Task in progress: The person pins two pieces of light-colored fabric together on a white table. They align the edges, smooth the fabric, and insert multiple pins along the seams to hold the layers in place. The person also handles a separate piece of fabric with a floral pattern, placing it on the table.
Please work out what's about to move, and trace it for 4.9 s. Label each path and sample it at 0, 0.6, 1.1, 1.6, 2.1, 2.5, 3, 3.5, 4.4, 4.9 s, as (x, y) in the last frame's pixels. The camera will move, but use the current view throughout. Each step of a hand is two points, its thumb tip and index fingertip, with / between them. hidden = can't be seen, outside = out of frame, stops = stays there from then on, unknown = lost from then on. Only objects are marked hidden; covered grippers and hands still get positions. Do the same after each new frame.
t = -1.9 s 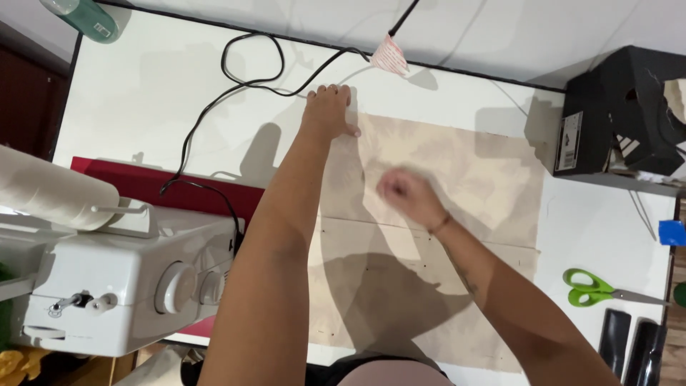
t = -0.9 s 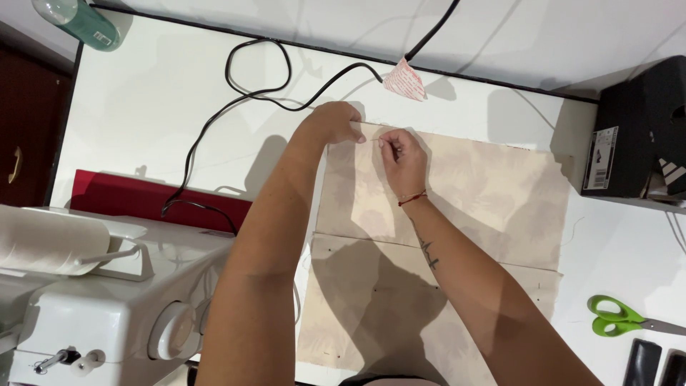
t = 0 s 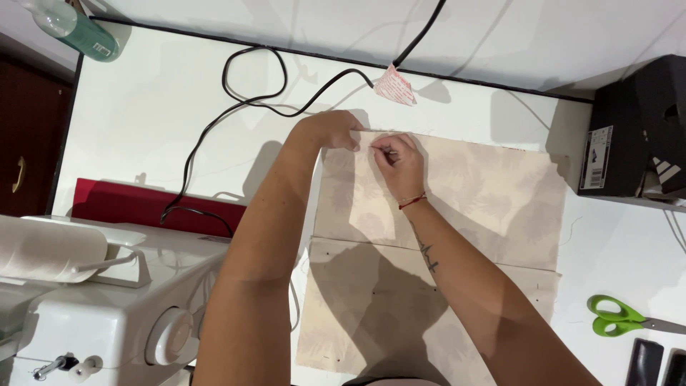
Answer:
sewing pin: (379, 293) (379, 293) (379, 293) (379, 293) (379, 293) (448, 267) (544, 230) (547, 216) (548, 182) (547, 179)
left hand: (357, 150)/(360, 132) (359, 151)/(362, 137) (347, 141)/(352, 125) (379, 181)/(365, 147) (362, 297)/(353, 265) (360, 307)/(346, 275) (463, 278)/(476, 247) (522, 185)/(526, 160) (539, 170)/(538, 168) (540, 173)/(542, 172)
right hand: (374, 149)/(373, 144) (377, 150)/(378, 146) (383, 155)/(372, 143) (432, 166)/(429, 150) (423, 311)/(417, 302) (370, 298)/(375, 302) (550, 235)/(553, 228) (555, 218)/(564, 212) (557, 184)/(560, 184) (556, 183)/(557, 181)

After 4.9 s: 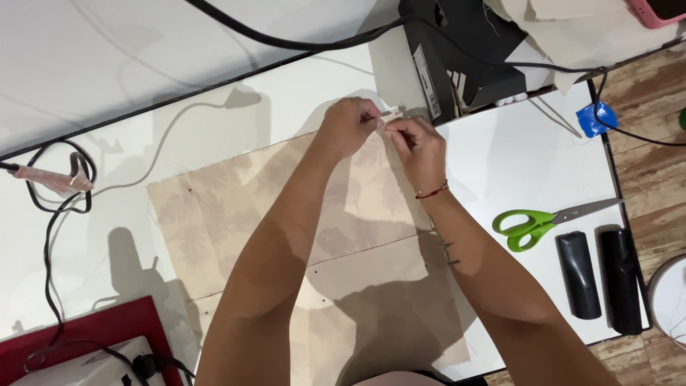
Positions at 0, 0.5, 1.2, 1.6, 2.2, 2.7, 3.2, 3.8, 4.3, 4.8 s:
pinned cream fabric panel: (311, 266) (312, 266) (312, 269) (314, 270) (316, 271) (316, 271) (328, 274) (349, 363) outside outside
left hand: (378, 124)/(380, 122) (376, 122)/(378, 122) (358, 142)/(363, 136) (360, 145)/(364, 137) (276, 231)/(274, 211) (262, 385)/(230, 372) (278, 385)/(240, 384) outside outside outside
right hand: (388, 131)/(386, 130) (380, 134)/(383, 129) (375, 134)/(375, 130) (376, 138)/(371, 131) (429, 187)/(439, 146) (464, 339)/(461, 310) (467, 343)/(503, 347) (487, 310)/(453, 280) outside outside

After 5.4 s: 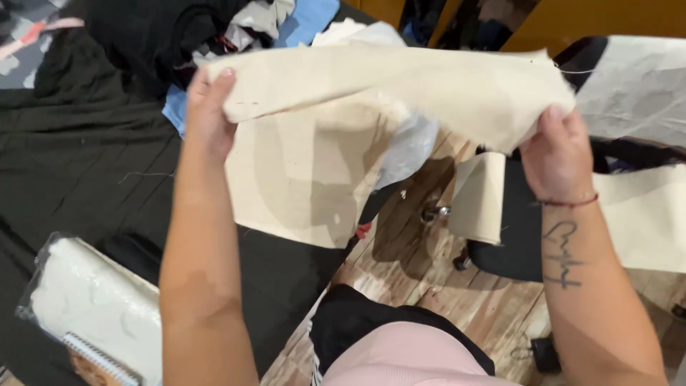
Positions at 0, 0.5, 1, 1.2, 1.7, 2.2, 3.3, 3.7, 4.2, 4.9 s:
pinned cream fabric panel: (386, 86) (305, 170) (296, 160) (271, 180) stops
daisy-print fabric: (632, 91) (632, 91) (632, 91) (632, 91) (632, 91) outside outside outside outside outside
left hand: (235, 76)/(231, 71) (213, 191)/(204, 182) (281, 213)/(281, 198) (381, 201)/(387, 192) (570, 107)/(561, 91) outside outside outside outside outside
right hand: (545, 113)/(534, 89) (351, 233)/(352, 232) (423, 249)/(420, 244) (476, 267)/(473, 261) (597, 326)/(590, 320) outside/(680, 230) outside outside outside outside

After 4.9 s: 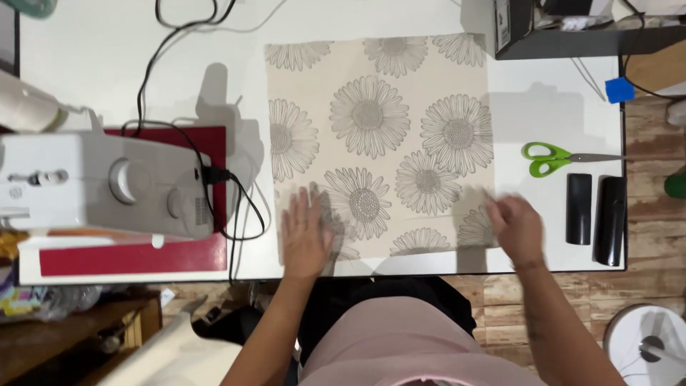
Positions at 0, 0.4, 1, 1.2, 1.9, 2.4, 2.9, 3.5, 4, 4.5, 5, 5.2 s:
plain cream fabric piece: (182, 354) (182, 354) (182, 354) (182, 354) (182, 354) (182, 354) (189, 368) outside outside (162, 378) outside outside
left hand: (330, 228)/(320, 199) (349, 213)/(330, 183) (327, 217)/(302, 195) (362, 244)/(338, 221) outside outside outside outside outside outside/(195, 376) outside outside
right hand: (482, 203)/(486, 207) (422, 205)/(420, 172) (480, 247)/(479, 205) (478, 246)/(465, 220) (337, 311)/(329, 313) (210, 345)/(211, 337) (214, 330)/(221, 323) (190, 355)/(198, 354) (183, 378)/(182, 361) (186, 379)/(183, 351) (172, 356)/(179, 342) (148, 340)/(167, 323)

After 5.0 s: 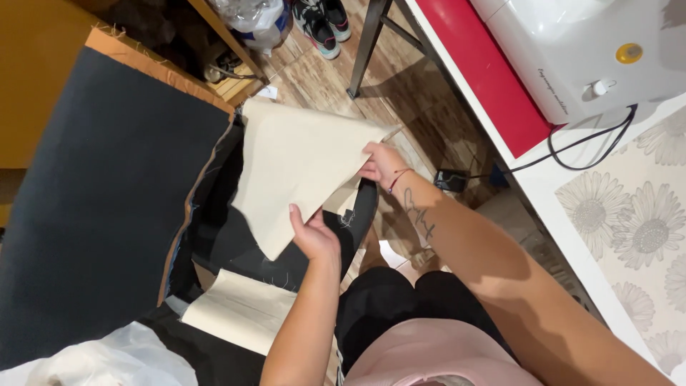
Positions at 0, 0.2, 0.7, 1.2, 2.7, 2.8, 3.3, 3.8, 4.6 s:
plain cream fabric piece: (300, 166) (297, 166) (268, 177) (463, 263) outside outside outside outside outside
left hand: (288, 205)/(283, 198) (293, 202)/(278, 195) (303, 261)/(310, 234) (359, 369)/(369, 329) outside/(684, 121) outside/(683, 116) outside outside outside
right hand: (360, 147)/(362, 143) (381, 116)/(381, 121) (423, 153)/(374, 167) (668, 266)/(645, 249) outside outside outside outside outside

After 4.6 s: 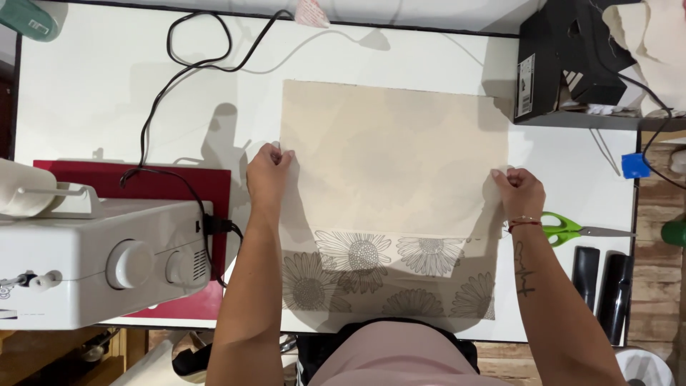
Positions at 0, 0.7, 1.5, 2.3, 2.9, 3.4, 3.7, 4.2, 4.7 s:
left hand: (291, 153)/(282, 158) (283, 202)/(263, 181) (282, 224)/(280, 198) (336, 192)/(320, 161) (359, 143)/(351, 108) (372, 196)/(378, 170) (352, 251)/(342, 219) (297, 246)/(302, 238) (297, 242)/(300, 237)
right hand: (493, 172)/(503, 178) (485, 232)/(504, 213) (494, 247)/(510, 229) (456, 211)/(472, 182) (427, 142)/(434, 110) (405, 201)/(406, 168) (404, 269)/(403, 238) (452, 253)/(444, 240) (454, 256)/(446, 243)

